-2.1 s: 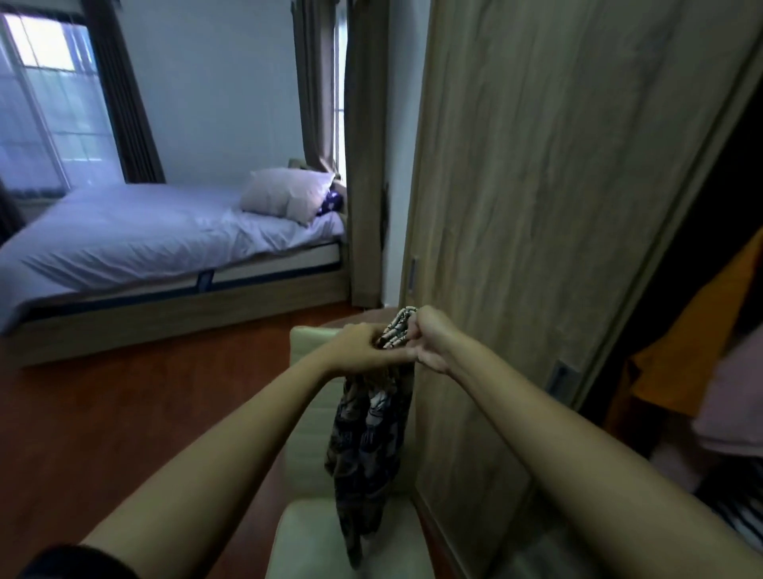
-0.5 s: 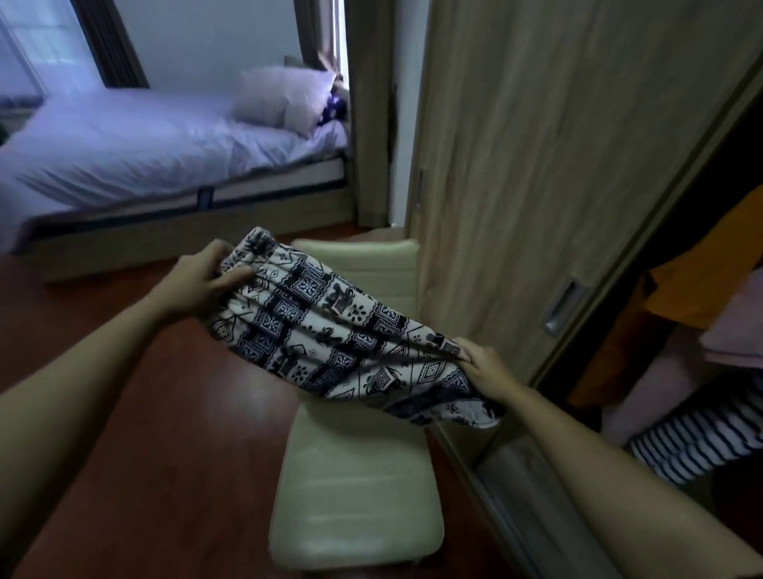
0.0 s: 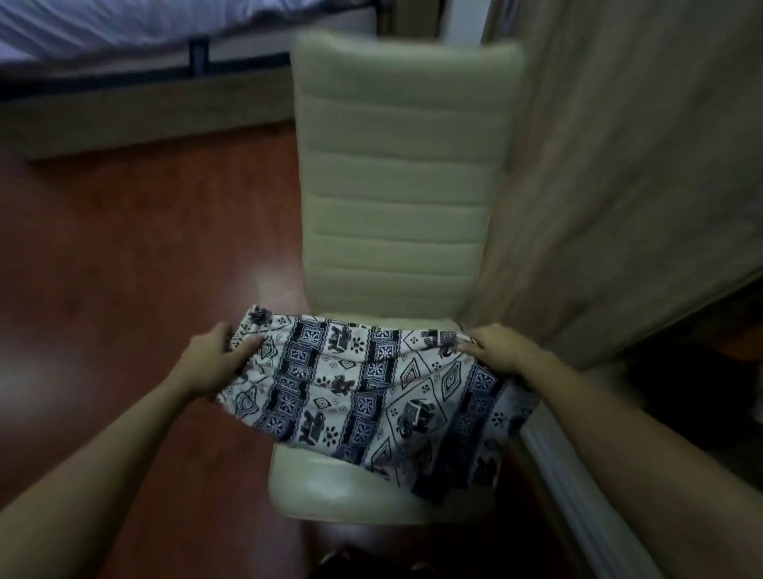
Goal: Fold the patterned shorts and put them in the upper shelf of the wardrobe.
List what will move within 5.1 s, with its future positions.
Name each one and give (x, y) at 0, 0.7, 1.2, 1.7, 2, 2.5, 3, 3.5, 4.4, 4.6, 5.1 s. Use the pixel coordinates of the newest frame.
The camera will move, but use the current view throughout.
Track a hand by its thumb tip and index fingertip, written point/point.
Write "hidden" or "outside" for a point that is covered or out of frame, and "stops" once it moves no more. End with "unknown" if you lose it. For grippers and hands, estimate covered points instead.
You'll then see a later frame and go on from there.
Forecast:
elephant-patterned shorts: (372, 394) (380, 396) (349, 398) (352, 398) (374, 399) (386, 401) (379, 406) (380, 400) (379, 410) (376, 411) (398, 381)
left hand: (263, 339)/(236, 351) (336, 343)/(317, 337) (253, 342)/(233, 348) (259, 340)/(248, 349) (341, 351)/(329, 336) (378, 392)/(365, 362) (330, 385)/(312, 384) (381, 375)/(373, 374) (311, 375)/(301, 390) (330, 398)/(294, 395) (354, 373)/(336, 362)
right hand: (454, 345)/(463, 345) (441, 411)/(461, 401) unknown

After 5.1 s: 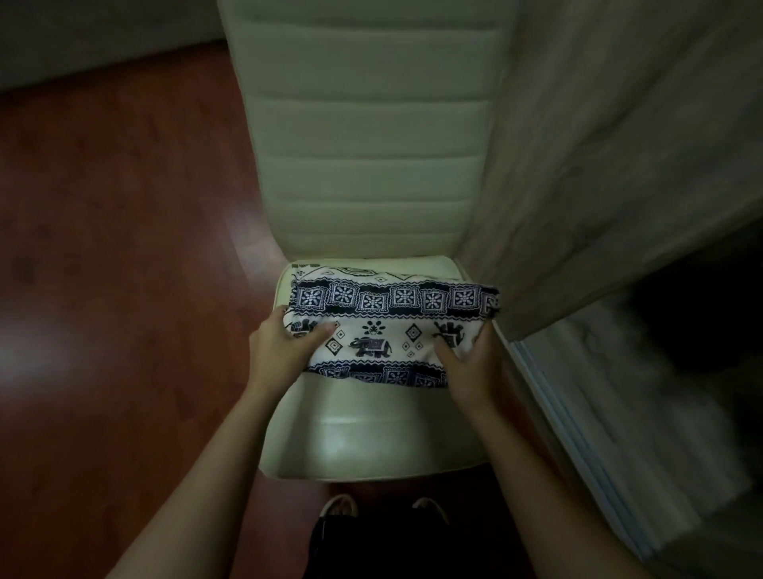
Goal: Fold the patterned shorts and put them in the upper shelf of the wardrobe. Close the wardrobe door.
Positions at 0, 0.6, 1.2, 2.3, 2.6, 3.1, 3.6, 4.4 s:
wooden sliding wardrobe door: (620, 143) (620, 143) (620, 143) (620, 143) (620, 143) (620, 143) outside outside

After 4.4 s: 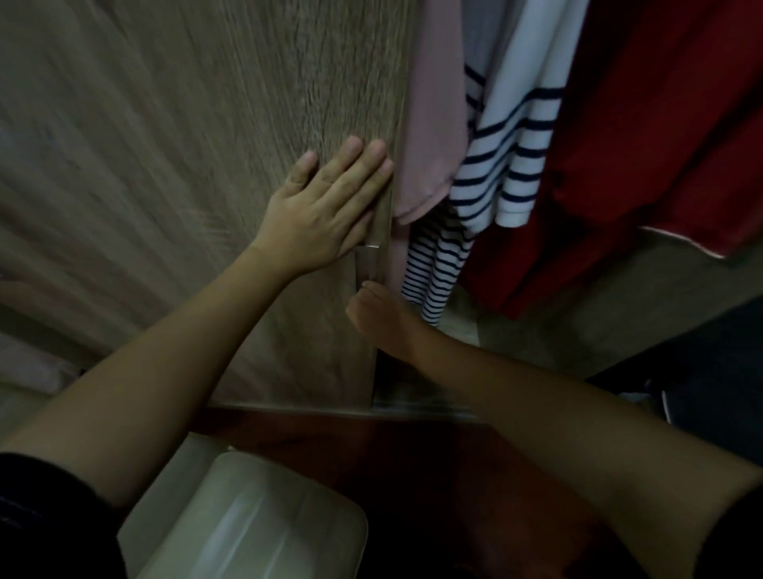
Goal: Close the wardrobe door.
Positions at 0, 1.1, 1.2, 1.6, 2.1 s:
wooden sliding wardrobe door: (203, 179) (488, 163) (506, 163) (518, 178) (512, 185)
left hand: (370, 204)/(389, 153) (722, 235)/outside (741, 235)/outside (757, 236)/outside (726, 283)/(757, 230)
right hand: (372, 334)/(378, 339) (626, 339)/(609, 326) (642, 341)/(628, 329) (663, 338)/(672, 356) (669, 356)/(668, 329)

